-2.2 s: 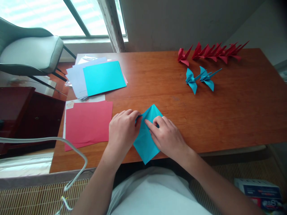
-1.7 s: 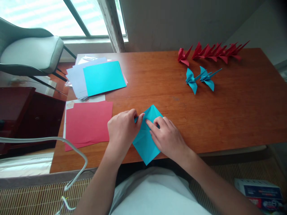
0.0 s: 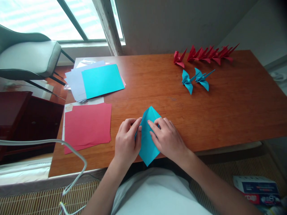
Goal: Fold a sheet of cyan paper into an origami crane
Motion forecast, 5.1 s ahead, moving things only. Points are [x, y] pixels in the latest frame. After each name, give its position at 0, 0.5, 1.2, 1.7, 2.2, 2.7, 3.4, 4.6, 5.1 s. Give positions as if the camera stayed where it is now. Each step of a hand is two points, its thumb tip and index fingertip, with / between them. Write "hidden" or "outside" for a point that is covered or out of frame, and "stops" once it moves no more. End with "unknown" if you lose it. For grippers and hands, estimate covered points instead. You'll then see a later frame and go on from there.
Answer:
left hand: [140, 128]/[144, 119] [136, 127]/[138, 115] [142, 136]/[148, 122] [141, 138]/[149, 124] [145, 139]/[150, 125] [143, 139]/[151, 125] [144, 139]/[150, 126] [147, 140]/[153, 129] [146, 140]/[153, 129]
right hand: [151, 131]/[148, 121] [152, 131]/[150, 120] [151, 129]/[148, 117] [155, 119]/[152, 109] stops

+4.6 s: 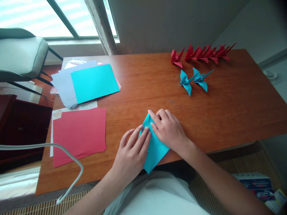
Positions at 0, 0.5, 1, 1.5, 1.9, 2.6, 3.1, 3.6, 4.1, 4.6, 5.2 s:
right hand: [152, 123]/[149, 111] [152, 123]/[149, 112] [152, 123]/[149, 111] [152, 122]/[148, 110] [152, 122]/[148, 110] [152, 122]/[148, 110] [152, 122]/[149, 111] [147, 123]/[149, 112] [147, 122]/[150, 115] [145, 122]/[151, 116] [144, 117]/[150, 108]

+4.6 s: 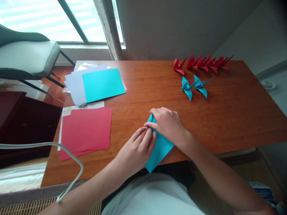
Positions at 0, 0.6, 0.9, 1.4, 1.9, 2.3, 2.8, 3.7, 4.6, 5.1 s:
right hand: [147, 123]/[154, 117] [147, 118]/[153, 110] [148, 118]/[153, 107] [154, 117]/[152, 110] [154, 116]/[151, 110] [153, 116]/[150, 110] [149, 117]/[150, 106] [150, 114]/[151, 106] [150, 115]/[150, 105] [153, 111]/[151, 105]

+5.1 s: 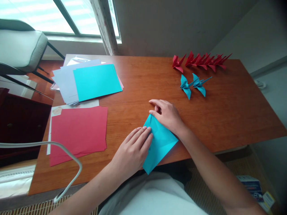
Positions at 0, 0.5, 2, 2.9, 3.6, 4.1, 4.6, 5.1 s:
creased cyan origami paper: [155, 142] [155, 142] [149, 136] [151, 141] [152, 139] [155, 139] [159, 140] [161, 139]
left hand: [148, 147]/[153, 136] [148, 147]/[153, 136] [132, 134]/[134, 121] [131, 129]/[135, 125] [126, 128]/[132, 121] [131, 132]/[137, 124] [133, 136]/[138, 126] [132, 134]/[139, 128]
right hand: [151, 110]/[149, 104] [148, 115]/[149, 103] [165, 118]/[162, 112] [166, 130]/[163, 130] [185, 160]/[169, 127] [169, 156]/[166, 124] [175, 162]/[166, 130] [180, 156]/[171, 122]

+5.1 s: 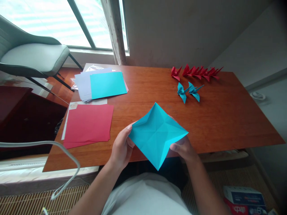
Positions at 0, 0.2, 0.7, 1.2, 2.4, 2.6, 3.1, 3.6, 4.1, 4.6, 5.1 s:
left hand: [132, 125]/[139, 123] [133, 125]/[140, 123] [132, 125]/[139, 122] [131, 124]/[138, 122] [134, 126]/[141, 123] [134, 126]/[141, 123] [135, 127]/[143, 122] [135, 128]/[142, 122] [134, 125]/[144, 122] [137, 154]/[141, 125] [150, 160]/[146, 125]
right hand: [170, 145]/[166, 119] [169, 145]/[165, 121] [170, 148]/[167, 121] [174, 150]/[167, 119] [166, 143]/[165, 122] [166, 143]/[165, 122] [165, 142]/[164, 124] [164, 141]/[166, 122] [166, 139]/[166, 124] [169, 140]/[169, 123] [169, 141]/[167, 123]

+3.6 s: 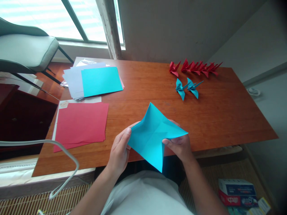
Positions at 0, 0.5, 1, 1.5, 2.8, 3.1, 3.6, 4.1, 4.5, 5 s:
left hand: [132, 128]/[139, 121] [130, 125]/[141, 121] [134, 158]/[138, 125] [148, 162]/[143, 125] [152, 162]/[146, 122] [151, 151]/[144, 123] [150, 152]/[144, 124] [151, 144]/[141, 121] [149, 147]/[142, 123] [148, 146]/[143, 123]
right hand: [162, 140]/[164, 121] [164, 138]/[164, 122] [167, 139]/[167, 122] [167, 141]/[165, 122] [168, 140]/[167, 121] [166, 141]/[165, 120] [164, 142]/[164, 121] stops

